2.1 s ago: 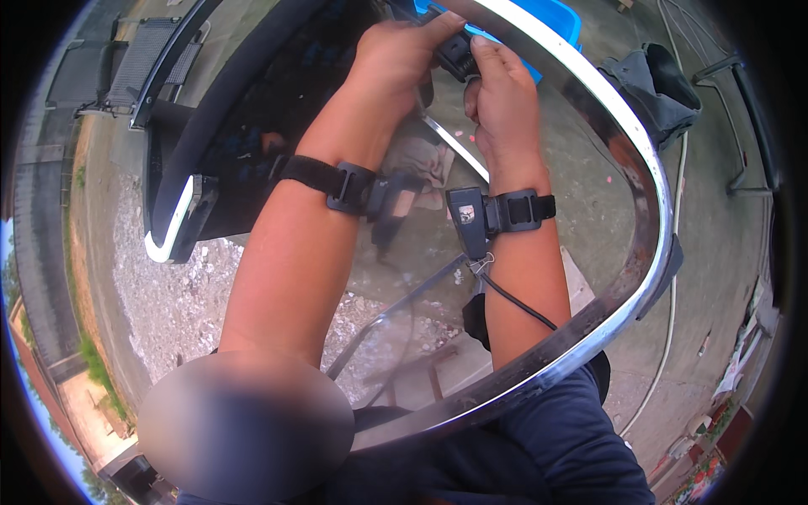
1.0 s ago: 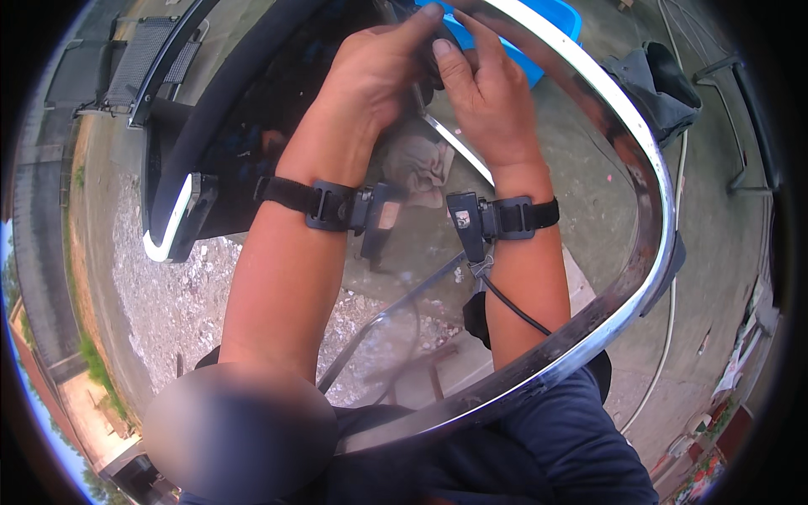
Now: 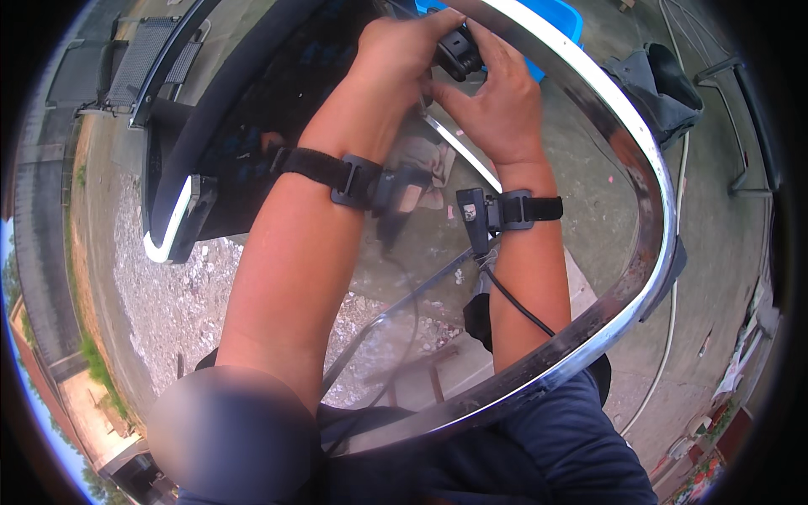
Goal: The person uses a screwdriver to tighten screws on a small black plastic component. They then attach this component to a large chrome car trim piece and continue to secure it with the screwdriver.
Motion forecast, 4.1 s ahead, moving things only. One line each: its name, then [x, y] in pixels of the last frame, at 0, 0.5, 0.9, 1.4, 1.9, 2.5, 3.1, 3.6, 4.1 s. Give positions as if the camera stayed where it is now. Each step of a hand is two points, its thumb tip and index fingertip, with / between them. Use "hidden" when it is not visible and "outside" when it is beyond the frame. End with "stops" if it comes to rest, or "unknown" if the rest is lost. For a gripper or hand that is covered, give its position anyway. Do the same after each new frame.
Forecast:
black folding hex key set: [458, 50] [443, 54] [447, 58] [450, 36] [439, 38] [433, 43] [435, 41] [468, 41] [452, 42]
left hand: [454, 19]/[451, 29] [430, 16]/[442, 28] [428, 16]/[447, 27] [420, 11]/[438, 5] [400, 17]/[425, 6] [396, 18]/[427, 5] [418, 4]/[439, 14] [446, 16]/[454, 17] [418, 17]/[430, 7]
right hand: [433, 79]/[468, 25] [458, 48]/[444, 63] [478, 45]/[442, 63] [439, 48]/[454, 46] [432, 56]/[454, 30] [440, 66]/[451, 26] [446, 32]/[438, 44] [470, 44]/[457, 43] [448, 57]/[452, 26]

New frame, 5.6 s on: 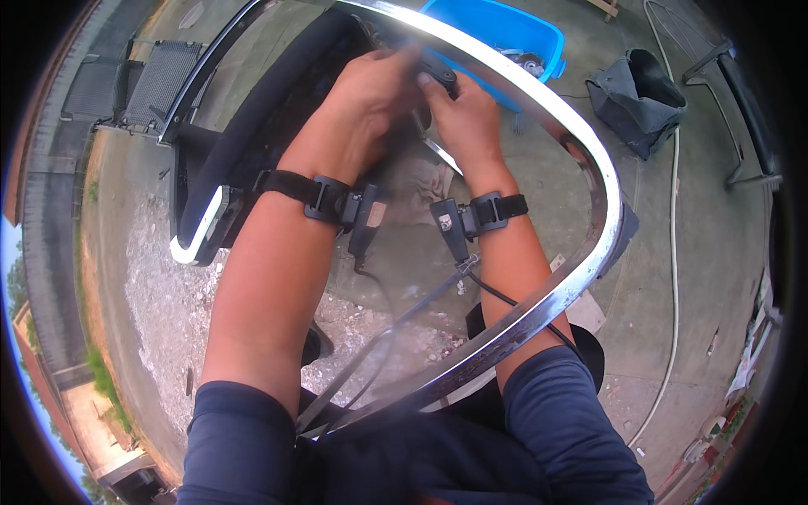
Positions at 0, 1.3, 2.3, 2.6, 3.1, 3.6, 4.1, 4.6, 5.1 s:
black office chair with chrome frame: [309, 101] [389, 140] [343, 185] [286, 223] [229, 279] [226, 279] [215, 290] [173, 304] [142, 348]
black folding hex key set: [436, 73] [427, 71] [277, 278] [272, 401] [293, 427] [289, 424] [280, 427] [191, 412] [180, 407]
left hand: [422, 44]/[418, 57] [423, 47]/[431, 55] [298, 266]/[308, 231] [298, 435]/[303, 386] [312, 452]/[304, 416] [304, 439]/[292, 413] [298, 436]/[283, 416] [214, 411]/[198, 399] [202, 406]/[176, 386]
right hand: [423, 78]/[436, 72] [605, 221]/[607, 178] [611, 239]/[588, 204] [633, 194]/[595, 196] [635, 181]/[594, 178] [635, 179]/[591, 177] [634, 172]/[582, 172] [601, 81]/[533, 85] [410, 295]/[415, 149]

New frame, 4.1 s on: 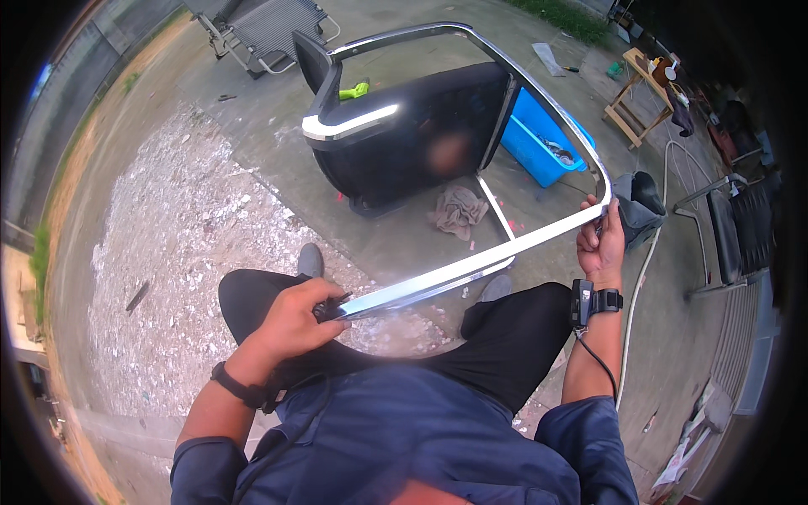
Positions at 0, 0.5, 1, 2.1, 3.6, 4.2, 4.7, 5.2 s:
black office chair with chrome frame: [433, 139] [423, 123] [417, 118] [410, 76] [443, 99] [421, 126] [390, 142] [365, 154]
black folding hex key set: [327, 309] [262, 240] [269, 220] [395, 114] [344, 134] [301, 86] [253, 110] [255, 126]
left hand: [342, 323]/[339, 296] [295, 249]/[287, 228] [307, 227]/[292, 196] [429, 133]/[415, 101] [335, 113]/[344, 107] [294, 63]/[300, 62] [248, 89]/[252, 90] [249, 107]/[254, 107]
right hand: [616, 200]/[591, 195] [610, 150]/[584, 145] [558, 164]/[588, 121] [470, 183]/[500, 138] [619, 130]/[635, 121] [644, 104]/[630, 105] [588, 83]/[578, 82] [523, 69]/[521, 80]

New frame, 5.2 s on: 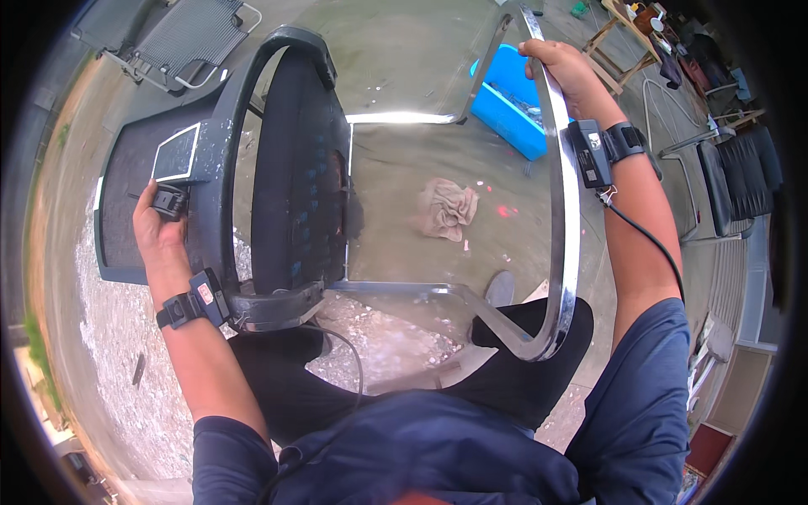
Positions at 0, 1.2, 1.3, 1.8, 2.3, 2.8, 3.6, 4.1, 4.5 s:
black office chair with chrome frame: [316, 189] [317, 181] [315, 177] [305, 208] [310, 198] stops
black folding hex key set: [169, 201] [188, 195] [189, 208] [207, 271] [285, 339] [394, 320] [390, 326] [384, 332] [382, 332]
small silver screw: hidden hidden hidden hidden hidden [448, 272] [432, 282] [411, 275] [396, 268]
left hand: [153, 180]/[159, 176] [171, 169]/[179, 162] [172, 182]/[178, 176] [183, 244]/[190, 239] [287, 311]/[298, 287] [411, 294]/[416, 290] [393, 297]/[399, 293] [379, 297]/[388, 300] [382, 304]/[388, 306]
right hand: [524, 39]/[520, 53] [556, 119]/[559, 128] [556, 122]/[562, 137] [596, 169]/[581, 134] [410, 256]/[401, 251] [442, 256]/[430, 248] [429, 267]/[419, 254] [412, 266]/[408, 255] [401, 269]/[395, 252]

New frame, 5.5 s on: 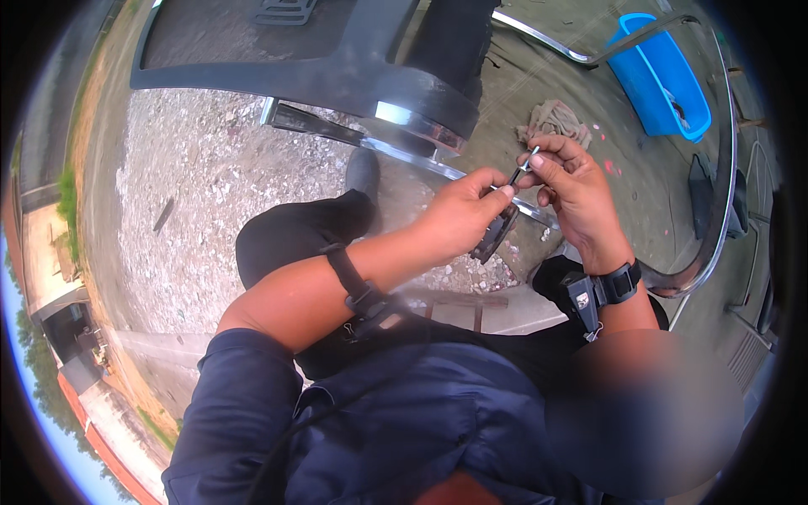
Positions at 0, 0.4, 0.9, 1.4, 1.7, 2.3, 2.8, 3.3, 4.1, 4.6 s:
black folding hex key set: [495, 231] [491, 232] [491, 231] [493, 226] [495, 217] [520, 206] [520, 189] [526, 184] [524, 171] [529, 167]
small silver screw: [530, 158] [529, 152] [525, 154] [518, 155] [514, 154] [479, 147] [467, 143] stops
left hand: [510, 191]/[510, 194] [508, 188]/[511, 190] [506, 187]/[513, 192] [503, 194]/[505, 195] [500, 188]/[505, 191] [499, 175]/[507, 176] [490, 162]/[501, 163] [491, 157]/[504, 158] [493, 158]/[501, 145] [521, 171]/[517, 137]
right hand: [536, 157]/[530, 144] [536, 153]/[528, 138] [530, 155]/[523, 140] [522, 154]/[513, 139] [516, 159]/[509, 143] [519, 158]/[511, 149] [535, 184]/[532, 180] [541, 188]/[535, 181] [543, 171]/[536, 160] [548, 174]/[529, 166]

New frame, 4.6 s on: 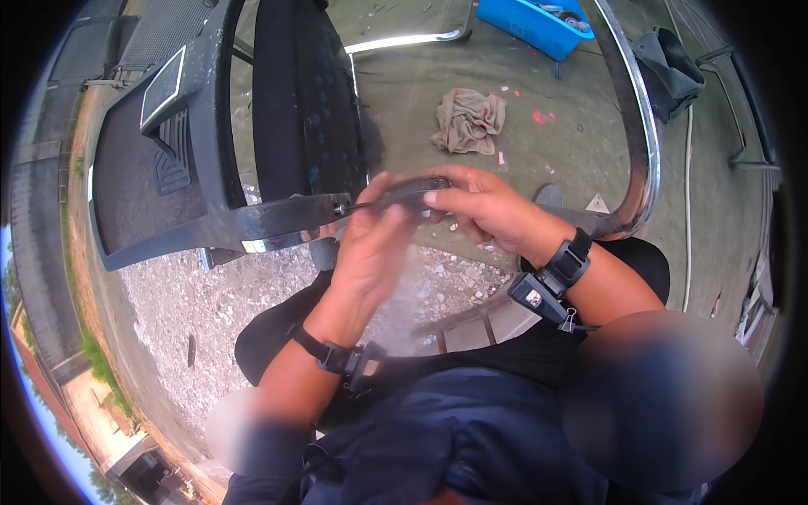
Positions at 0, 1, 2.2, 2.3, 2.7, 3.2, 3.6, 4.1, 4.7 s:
black office chair with chrome frame: [316, 116] [316, 116] [316, 116] [316, 116] [316, 116] [316, 116] [316, 116] [316, 116] [309, 150]
left hand: [399, 209]/[393, 173] [396, 202]/[397, 177] [408, 199]/[407, 180] [410, 199]/[408, 179] [414, 212]/[405, 182] [415, 209]/[412, 180] [399, 211]/[395, 179] [399, 206]/[396, 185] [265, 225]/[273, 197]
right hand: [430, 193]/[422, 189] [435, 189]/[433, 193] [441, 170]/[456, 224] [445, 172]/[461, 224] [433, 173]/[447, 223] [433, 228]/[429, 177] [430, 172]/[435, 223] [431, 226]/[427, 178] [437, 231]/[422, 179]

